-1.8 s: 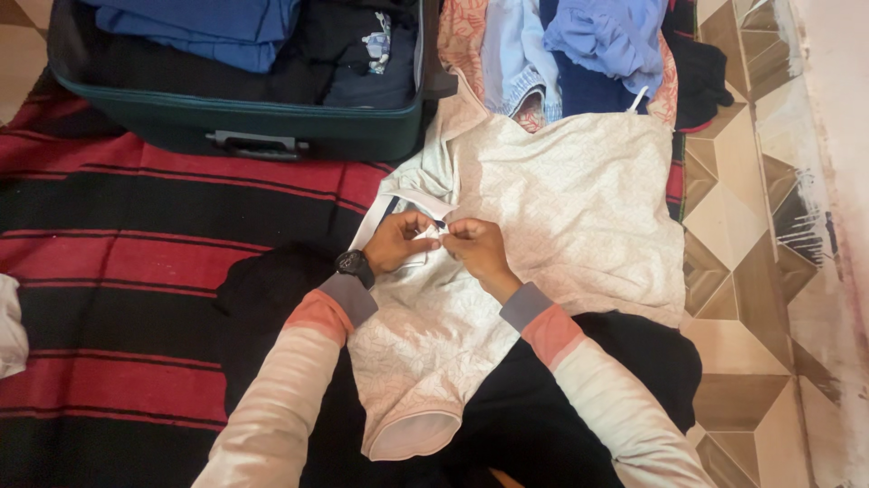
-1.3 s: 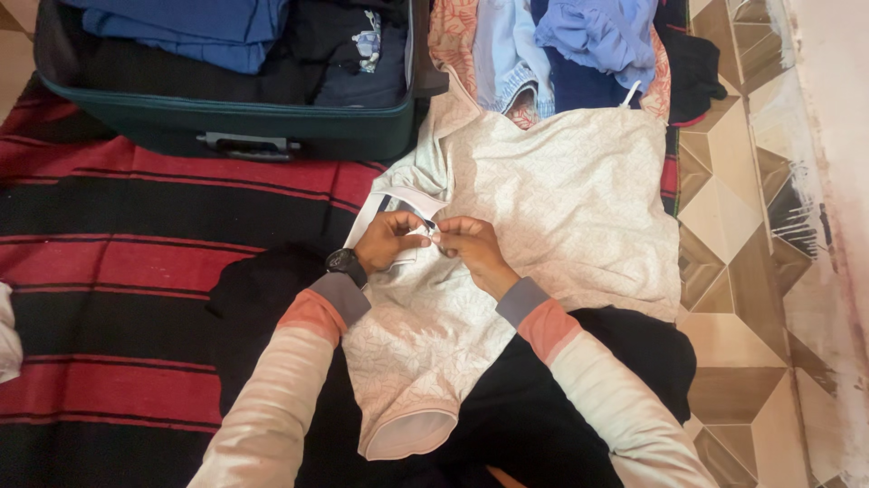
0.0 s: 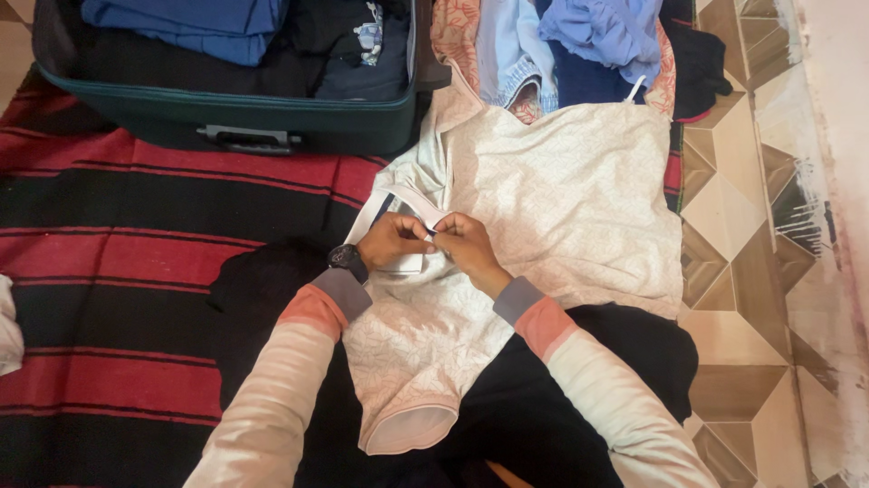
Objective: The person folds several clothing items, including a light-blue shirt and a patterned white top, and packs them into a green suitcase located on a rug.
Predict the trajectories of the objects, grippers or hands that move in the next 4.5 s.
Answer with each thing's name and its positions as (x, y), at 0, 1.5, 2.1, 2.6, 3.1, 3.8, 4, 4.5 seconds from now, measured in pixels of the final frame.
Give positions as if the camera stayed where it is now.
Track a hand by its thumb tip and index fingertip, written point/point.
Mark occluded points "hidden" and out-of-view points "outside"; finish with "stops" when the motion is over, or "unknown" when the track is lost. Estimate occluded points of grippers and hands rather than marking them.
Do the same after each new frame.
left hand: (431, 250)/(428, 246) (426, 236)/(423, 236) (429, 234)/(424, 236) (426, 229)/(424, 226) stops
right hand: (436, 237)/(438, 232) (442, 224)/(441, 206) (437, 226)/(451, 232) (436, 224)/(438, 228) stops

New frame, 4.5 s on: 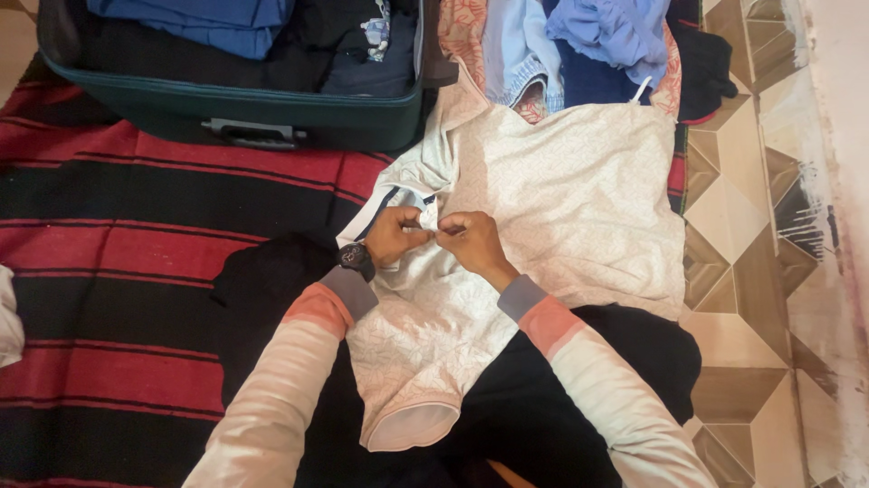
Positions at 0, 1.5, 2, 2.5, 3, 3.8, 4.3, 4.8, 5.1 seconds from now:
right hand: (439, 234)/(440, 230) (438, 230)/(440, 231) (444, 228)/(448, 220) (447, 223)/(456, 215) (442, 226)/(448, 218) (441, 226)/(446, 220) (442, 227)/(452, 225) (442, 224)/(450, 219) (439, 223)/(445, 215)

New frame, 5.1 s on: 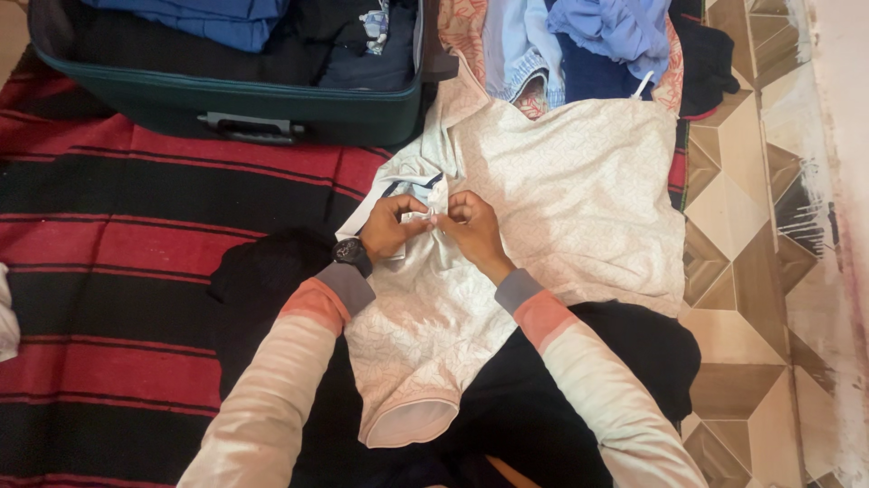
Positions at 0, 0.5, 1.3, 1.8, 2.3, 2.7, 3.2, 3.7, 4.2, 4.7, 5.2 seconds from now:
left hand: (431, 225)/(428, 218) (431, 220)/(418, 218) (394, 206)/(384, 200) (398, 205)/(393, 191) (417, 217)/(409, 204) (411, 203)/(404, 201) (417, 202)/(397, 206) (423, 208)/(407, 208) (416, 212)/(411, 205) (418, 221)/(405, 210) (391, 195)/(381, 200)
right hand: (438, 218)/(444, 210) (478, 201)/(471, 200) (470, 193)/(478, 192) (479, 185)/(491, 184) (492, 181)/(499, 177) (480, 202)/(478, 186) (476, 198)/(470, 186) (466, 201)/(478, 204) (467, 198)/(472, 187) (485, 178)/(483, 167) (460, 197)/(464, 173)

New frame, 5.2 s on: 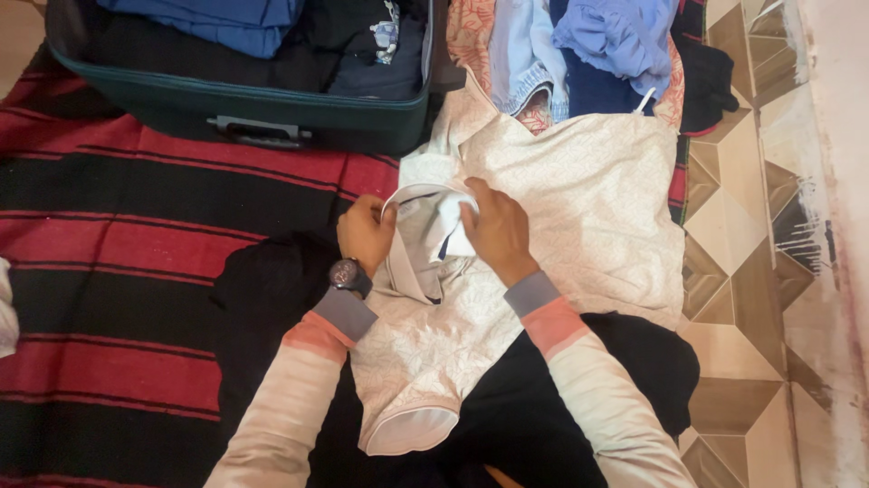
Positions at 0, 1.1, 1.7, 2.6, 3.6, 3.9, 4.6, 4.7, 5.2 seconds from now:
left hand: (393, 203)/(383, 208) (419, 236)/(427, 221) (435, 259)/(435, 241) (424, 253)/(415, 249) (382, 205)/(371, 204) (375, 193)/(365, 189) (401, 204)/(387, 181) (415, 217)/(397, 185) (359, 195)/(357, 184)
right hand: (462, 207)/(468, 183) (411, 257)/(410, 244) (435, 227)/(430, 233) (446, 211)/(454, 230) (436, 239)/(437, 237) (444, 243)/(448, 228) (467, 207)/(482, 195) (465, 208)/(482, 194) (474, 204)/(483, 192)

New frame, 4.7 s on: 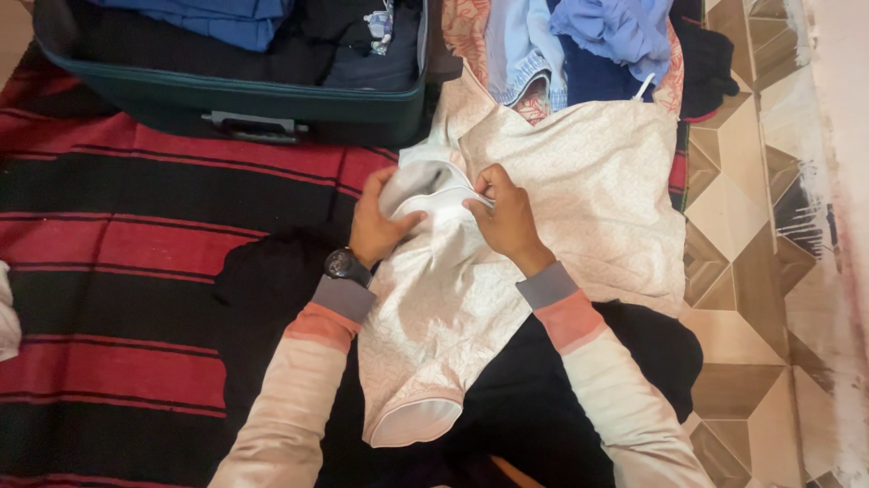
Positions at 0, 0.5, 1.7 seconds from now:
left hand: (414, 209)/(396, 177) (357, 187)/(355, 177) (432, 256)/(431, 219)
right hand: (464, 200)/(481, 185) (474, 196)/(482, 184) (595, 256)/(588, 249)

